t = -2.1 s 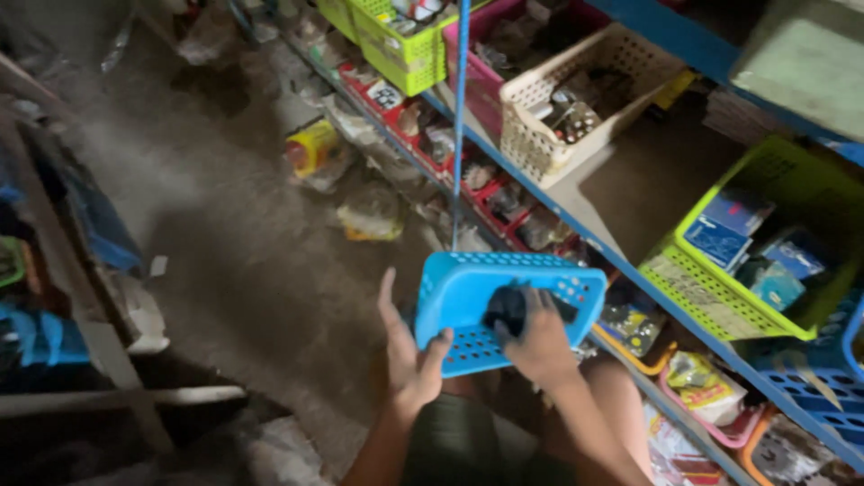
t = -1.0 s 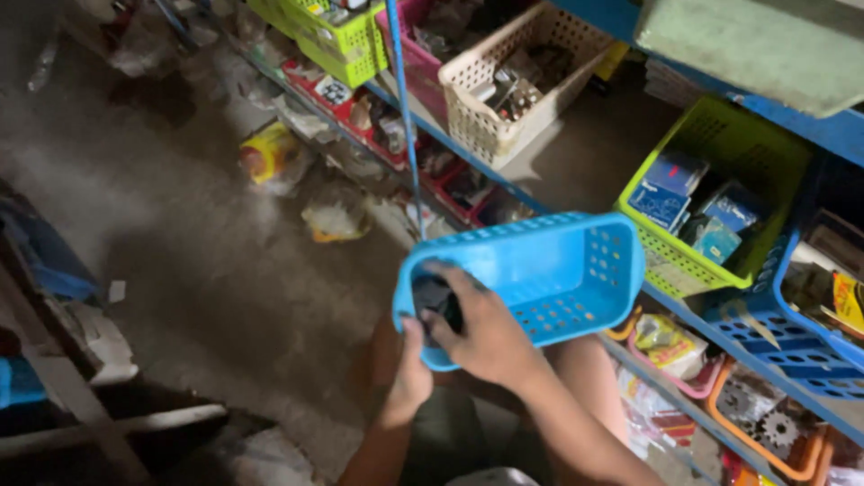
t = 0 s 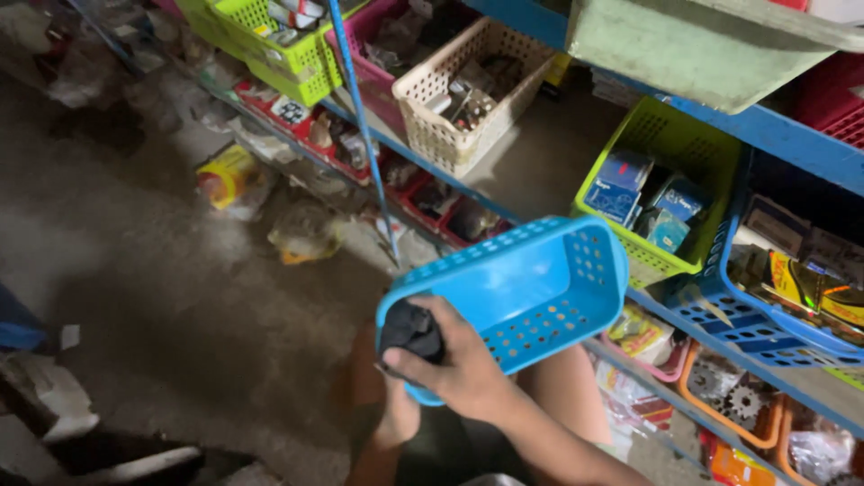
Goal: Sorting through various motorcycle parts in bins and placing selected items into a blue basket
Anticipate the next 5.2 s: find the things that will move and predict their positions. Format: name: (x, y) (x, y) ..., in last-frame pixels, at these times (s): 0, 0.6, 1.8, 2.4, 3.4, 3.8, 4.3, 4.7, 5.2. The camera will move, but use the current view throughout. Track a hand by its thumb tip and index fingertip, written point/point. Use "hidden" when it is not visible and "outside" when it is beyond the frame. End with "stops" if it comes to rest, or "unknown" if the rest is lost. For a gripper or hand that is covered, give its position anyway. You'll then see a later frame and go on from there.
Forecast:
light blue perforated plastic basket: (505, 302) (491, 317) (509, 320) (525, 319) (498, 300) (472, 293) (474, 295) (429, 258) (394, 226)
dark gray cleaning rag: (410, 333) (437, 333) (492, 299) (489, 314) (569, 359) (486, 335) (545, 329) (516, 338) (493, 320)
left hand: (378, 367)/(406, 327) (342, 341)/(371, 285) (462, 355)/(448, 305) (472, 362)/(455, 301) (452, 336)/(480, 279) (460, 318)/(472, 286) (392, 329)/(384, 324) (424, 293)/(433, 269) (425, 288)/(420, 274)
right hand: (397, 363)/(403, 310) (419, 337)/(426, 304) (477, 301)/(488, 273) (473, 312)/(480, 281) (541, 422)/(569, 360) (490, 356)/(498, 328) (528, 341)/(554, 341) (512, 341)/(535, 334) (484, 327)/(500, 303)

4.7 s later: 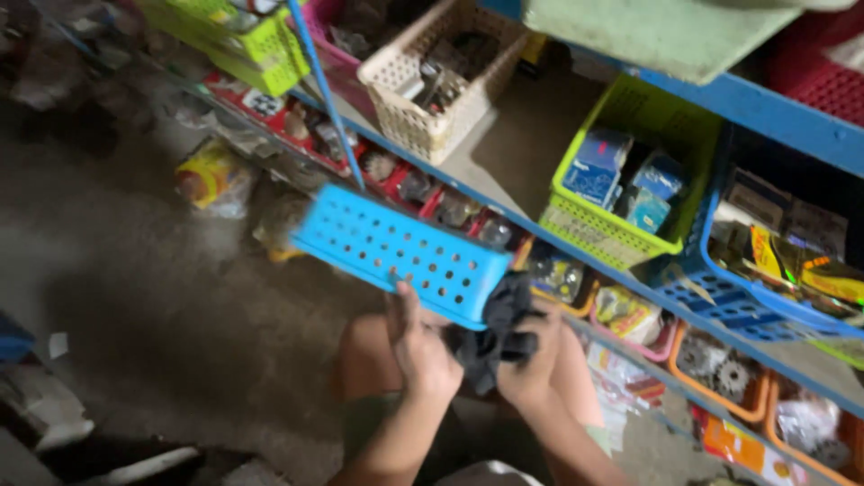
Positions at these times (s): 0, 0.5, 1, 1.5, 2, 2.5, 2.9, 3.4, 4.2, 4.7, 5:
light blue perforated plastic basket: (402, 254) (362, 224) (380, 233) (407, 221) (406, 235) (458, 265) (451, 252) (403, 294) (461, 325) (462, 301) (454, 264)
dark gray cleaning rag: (497, 331) (471, 314) (523, 276) (471, 315) (470, 311) (500, 296) (537, 261) (475, 303) (515, 318) (515, 284) (503, 241)
left hand: (399, 292)/(408, 265) (399, 286)/(395, 271) (386, 291)/(399, 264) (422, 304)/(414, 283) (410, 316)/(420, 294) (436, 347)/(443, 334) (427, 349)/(429, 332) (416, 302)/(415, 292) (451, 318)/(446, 338) (450, 288)/(450, 303) (437, 249)/(432, 272)
right hand: (494, 334)/(516, 325) (462, 323)/(477, 297) (488, 287)/(514, 310) (445, 339)/(459, 279) (445, 327)/(459, 284) (471, 302)/(497, 251) (496, 287)/(529, 233) (439, 323)/(468, 277) (499, 340)/(512, 288) (502, 306)/(514, 253) (487, 264)/(501, 212)

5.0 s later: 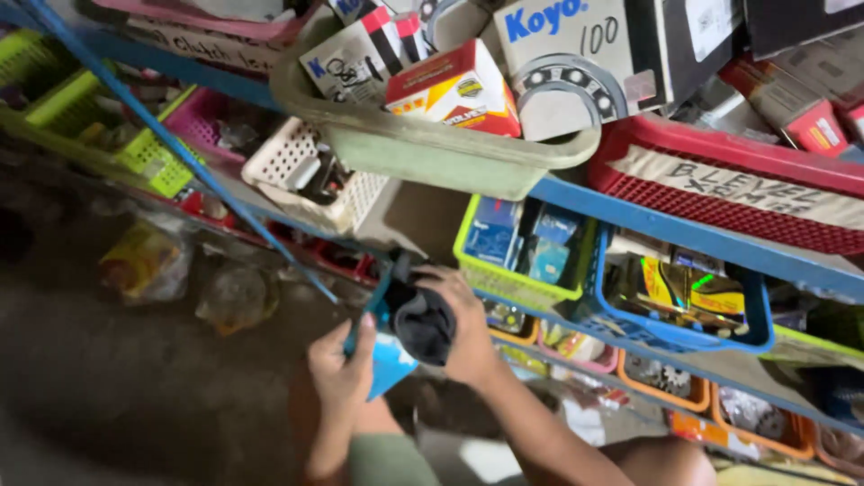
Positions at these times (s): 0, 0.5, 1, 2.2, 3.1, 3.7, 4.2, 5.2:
light blue perforated plastic basket: (383, 340) (422, 343) (423, 361) (476, 363) (474, 386) (485, 401) (507, 400) (484, 380)
dark gray cleaning rag: (420, 313) (469, 317) (479, 361) (516, 387) (516, 391) (527, 403) (529, 420) (555, 375)
left hand: (368, 326)/(369, 347) (410, 333)/(405, 364) (443, 323)/(423, 358) (499, 331)/(475, 347) (480, 350)/(466, 372) (489, 366)/(465, 395) (506, 375)/(469, 399) (426, 329)/(439, 361)
right hand: (409, 338)/(413, 286) (442, 327)/(461, 283) (471, 386)/(470, 329) (508, 388)/(521, 351) (499, 402)/(516, 358) (522, 418)/(536, 376) (520, 434)/(533, 392) (538, 371)/(556, 346)

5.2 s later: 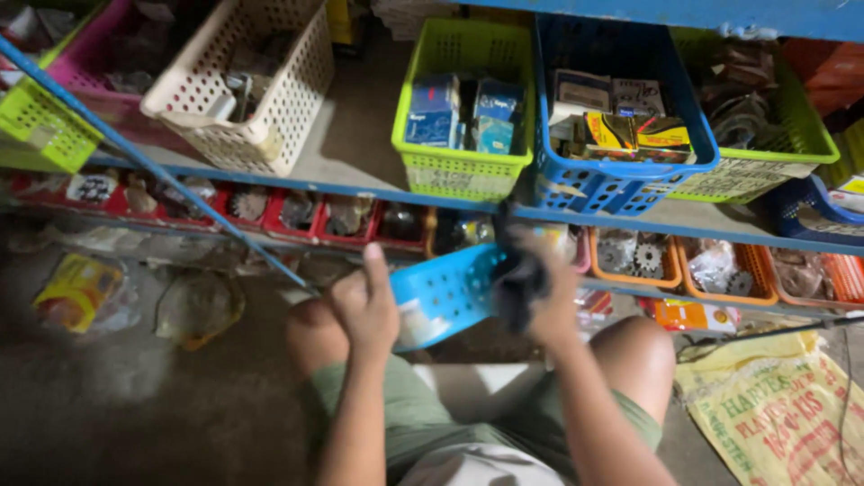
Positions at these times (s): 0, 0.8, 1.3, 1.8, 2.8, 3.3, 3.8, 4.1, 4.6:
light blue perforated plastic basket: (445, 294) (489, 277) (477, 294) (473, 292) (519, 283) (480, 325) (453, 296) (460, 291) (486, 274)
dark gray cleaning rag: (518, 274) (478, 310) (557, 285) (553, 289) (474, 321) (472, 311) (581, 247) (586, 248) (555, 248)
left hand: (371, 251)/(395, 286) (383, 259)/(398, 277) (401, 259)/(379, 284) (393, 271)/(399, 269) (417, 274)/(432, 287) (411, 281)/(417, 298) (350, 252)/(342, 256) (373, 242)/(376, 249) (499, 243)/(499, 228)
right hand: (500, 274)/(515, 245) (469, 314)/(482, 282) (525, 292)/(552, 265) (543, 312)/(539, 267) (483, 362)/(472, 292) (458, 319)/(465, 279) (566, 267)/(568, 257) (564, 254)/(578, 253) (522, 261)/(536, 244)

